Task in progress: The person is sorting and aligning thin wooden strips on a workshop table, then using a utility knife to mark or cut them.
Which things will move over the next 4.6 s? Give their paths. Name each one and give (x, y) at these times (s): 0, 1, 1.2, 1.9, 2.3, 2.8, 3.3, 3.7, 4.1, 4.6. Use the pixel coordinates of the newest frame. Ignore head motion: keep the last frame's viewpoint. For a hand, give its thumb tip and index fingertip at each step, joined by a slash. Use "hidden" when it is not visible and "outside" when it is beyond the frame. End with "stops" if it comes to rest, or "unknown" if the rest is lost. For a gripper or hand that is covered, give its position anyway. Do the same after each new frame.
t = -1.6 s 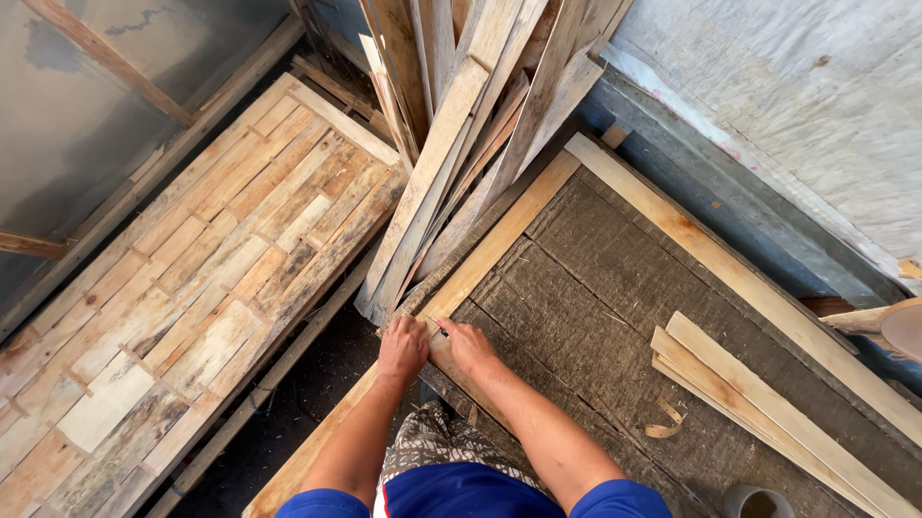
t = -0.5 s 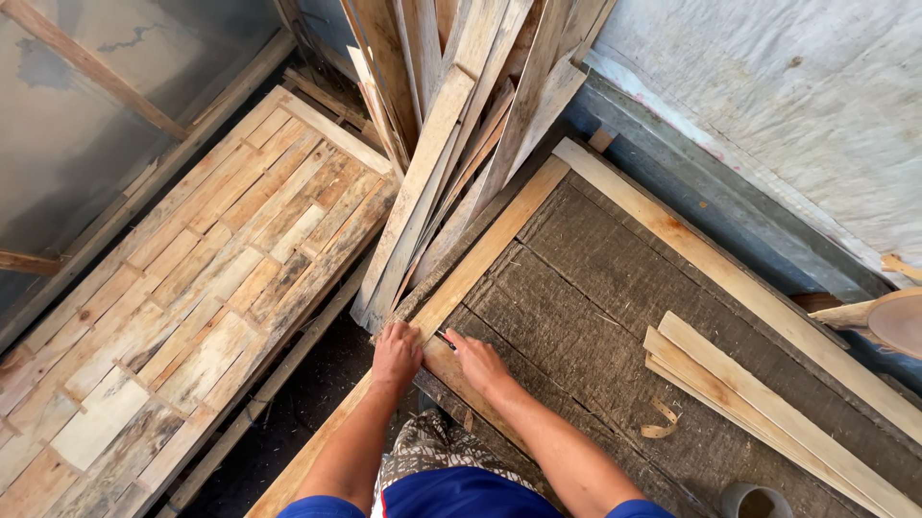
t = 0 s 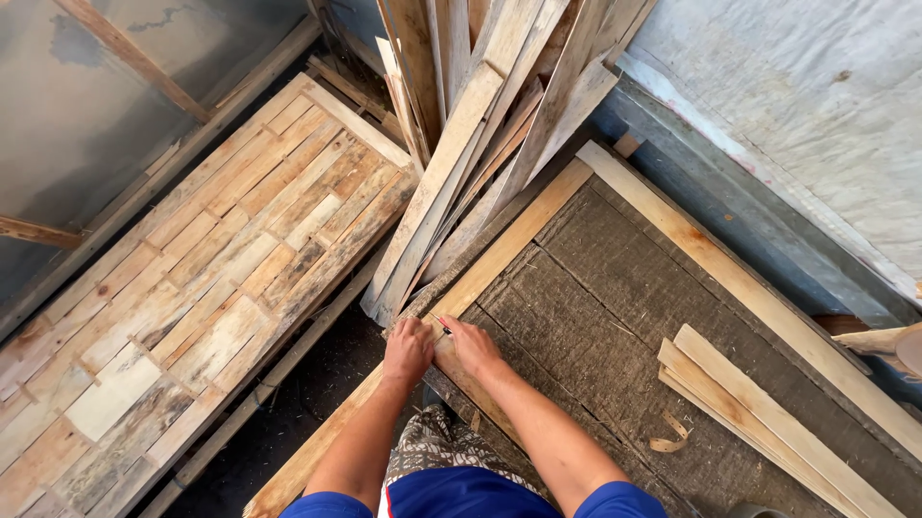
red utility knife: (447, 331) (448, 332) (446, 330) (450, 335) (463, 343) (451, 338) (445, 333) (447, 334) (450, 337) (461, 342)
right hand: (458, 337)/(443, 316) (449, 336)/(442, 319) (451, 336)/(443, 319) (467, 341)/(450, 318) (482, 352)/(462, 329) (460, 344)/(450, 322) (455, 339)/(443, 317) (459, 341)/(443, 320) (470, 346)/(452, 321) (480, 356)/(463, 331)

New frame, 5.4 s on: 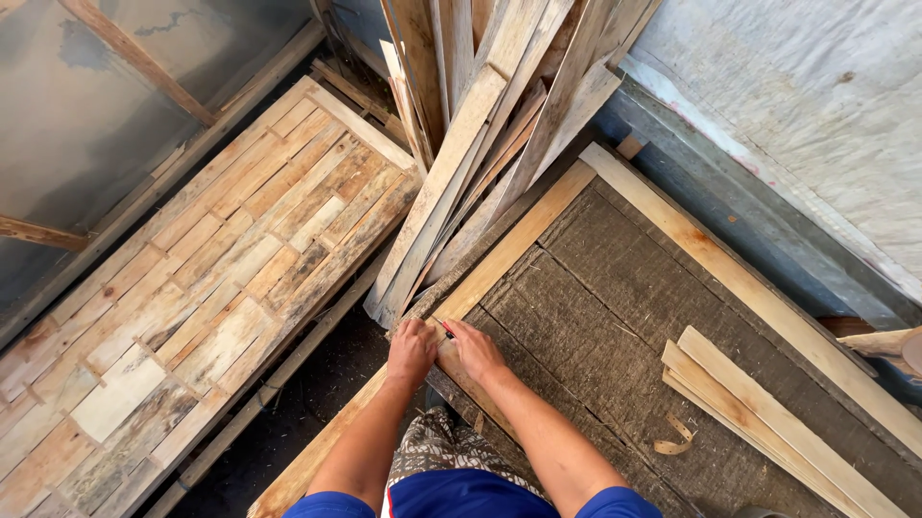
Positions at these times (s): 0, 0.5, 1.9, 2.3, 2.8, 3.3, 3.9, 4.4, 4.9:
red utility knife: (449, 334) (449, 337) (451, 334) (454, 337) (472, 346) (452, 333) (454, 338) (500, 352) (522, 337)
tan wooden strip: (511, 246) (511, 246) (512, 246) (513, 248) (510, 251) (515, 248) (517, 248) (514, 252) (535, 259)
left hand: (435, 345)/(433, 329) (435, 346)/(434, 329) (434, 346)/(434, 330) (434, 345)/(435, 329) (435, 346)/(435, 331) (437, 345)/(436, 330) (439, 349)/(437, 332) (440, 345)/(439, 331) (445, 345)/(436, 309)
right hand: (454, 341)/(446, 320) (468, 340)/(449, 319) (455, 341)/(447, 320) (463, 343)/(454, 322) (481, 357)/(472, 334) (456, 340)/(450, 320) (467, 343)/(454, 322) (503, 364)/(500, 343) (517, 335)/(533, 319)

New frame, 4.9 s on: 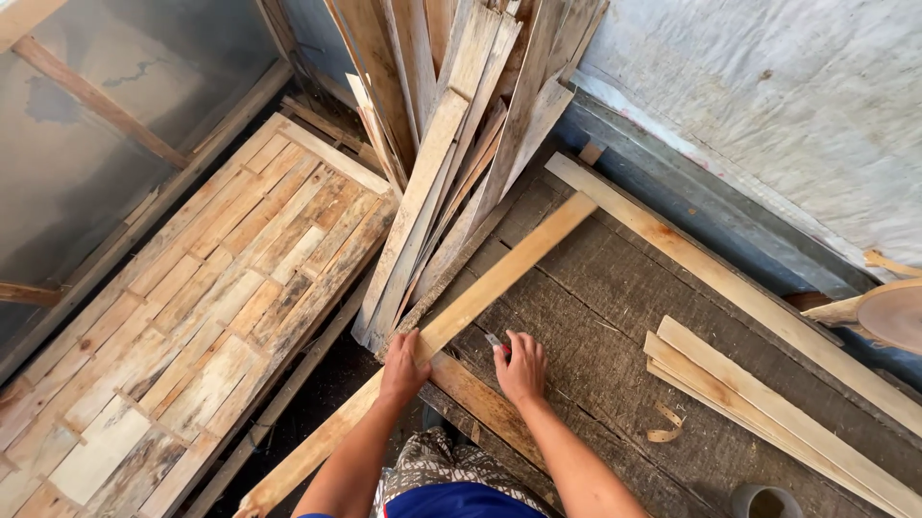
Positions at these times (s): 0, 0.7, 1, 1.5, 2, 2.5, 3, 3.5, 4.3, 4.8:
red utility knife: (500, 348) (543, 374) stops
tan wooden strip: (507, 272) (606, 290) (610, 273) (563, 260) (539, 231) (533, 251) (628, 234) (649, 246) (504, 242) (500, 255)
wooden strip with ragged end: hidden hidden hidden hidden hidden hidden hidden hidden (528, 338) (564, 352)
left hand: (427, 363)/(416, 328) (488, 351)/(490, 312) (496, 362)/(494, 325) (490, 355)/(485, 312) (476, 298)/(463, 281) (448, 342)/(443, 313) (529, 332)/(535, 323) (571, 282)/(568, 275) (488, 300)/(466, 268) (478, 300)/(466, 269)
right hand: (497, 347)/(511, 330) (539, 316)/(529, 319) (539, 318)/(531, 326) (520, 312)/(515, 322) (487, 301)/(482, 310) (484, 305)/(481, 312) (573, 308)/(576, 317) (579, 311)/(576, 315) (487, 364)/(482, 330) (528, 358)/(531, 329)

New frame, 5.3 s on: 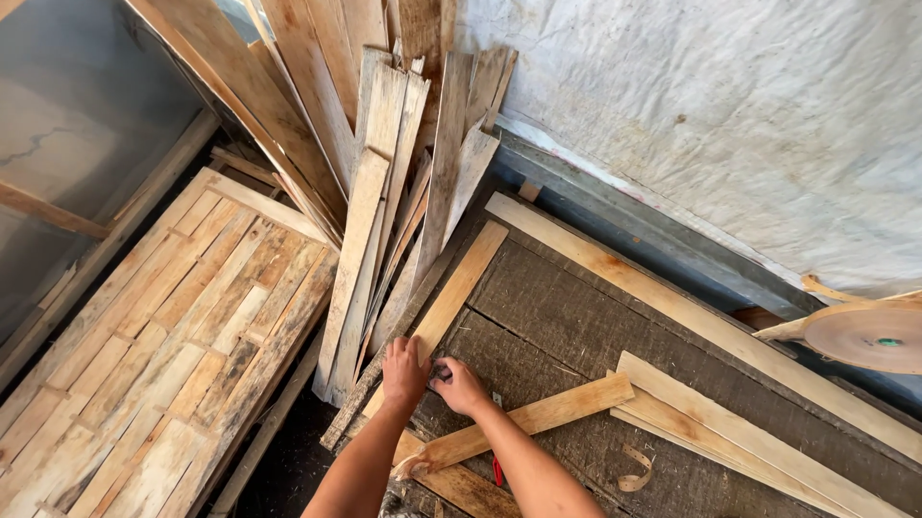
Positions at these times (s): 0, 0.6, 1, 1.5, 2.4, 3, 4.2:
tan wooden strip: (448, 305) (444, 295) (439, 310) (447, 316) (461, 310) (438, 329) (438, 329)
wooden strip with ragged end: (519, 423) (519, 423) (519, 423) (519, 423) (519, 423) (542, 437) (643, 498)
left hand: (427, 362)/(414, 337) (426, 353)/(414, 330) (407, 356)/(398, 343) (396, 393)/(390, 370) (434, 395)/(425, 370) (487, 470)/(485, 423) outside/(598, 486)
right hand: (431, 383)/(438, 363) (431, 381)/(435, 368) (433, 396)/(433, 382) (409, 429)/(410, 405) (442, 421)/(444, 400) (532, 466)/(549, 457) outside/(632, 516)

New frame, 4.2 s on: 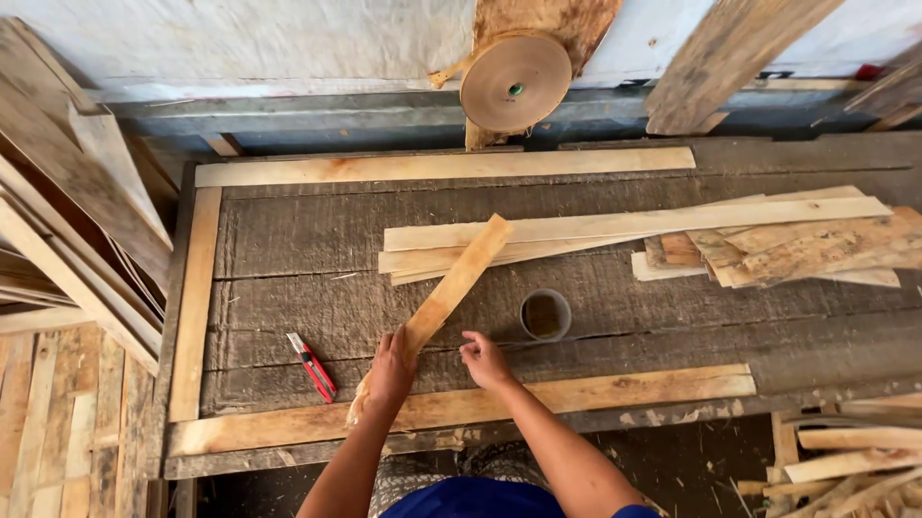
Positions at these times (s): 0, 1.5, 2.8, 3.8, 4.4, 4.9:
wooden strip with ragged end: (436, 309) (463, 326) stops
long pale wooden strip: (641, 223) (641, 223) (624, 225) (708, 205) (768, 191) (826, 170)
left hand: (411, 353)/(399, 324) (534, 310)/(533, 306) (567, 242)/(561, 225) (642, 229)/(646, 194) (692, 220)/(689, 184) (725, 201)/(720, 163)
right hand: (462, 349)/(463, 334) (544, 316)/(536, 311) (668, 233)/(655, 225) (726, 220)/(727, 186) (780, 206)/(782, 173) (776, 196)/(773, 163)

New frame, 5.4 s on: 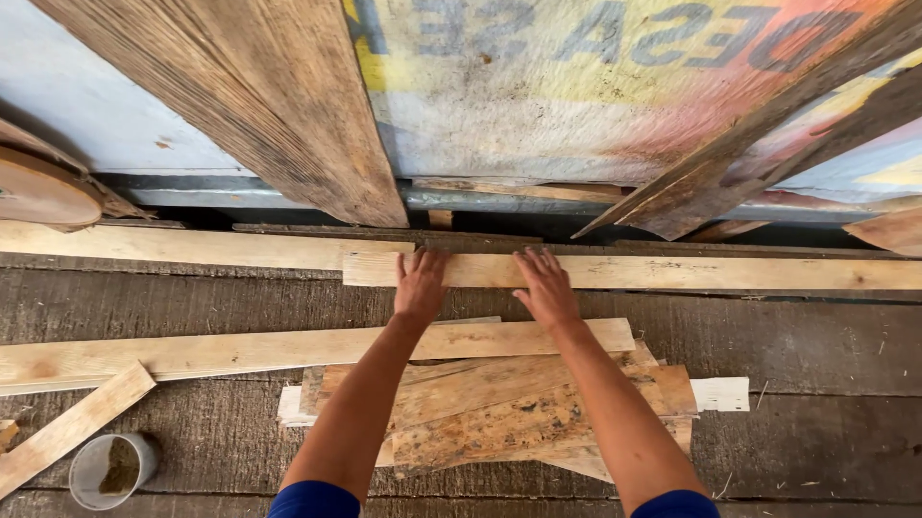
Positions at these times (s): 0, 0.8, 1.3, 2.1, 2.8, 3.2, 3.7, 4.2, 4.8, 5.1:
long pale wooden strip: (641, 272) (679, 263) (680, 263) (651, 262) stops
left hand: (446, 289)/(445, 247) (476, 278)/(477, 242) (466, 276)/(463, 249) (397, 279)/(402, 259) (393, 280)/(405, 254) (394, 278)/(405, 253) stops
right hand: (514, 294)/(517, 252) (535, 279)/(536, 246) (522, 276)/(523, 248) (461, 280)/(461, 252) (460, 276)/(461, 250) (460, 274)/(460, 248) (460, 274)/(458, 249) (463, 272)/(456, 249) (478, 275)/(454, 250) (469, 274)/(455, 250)

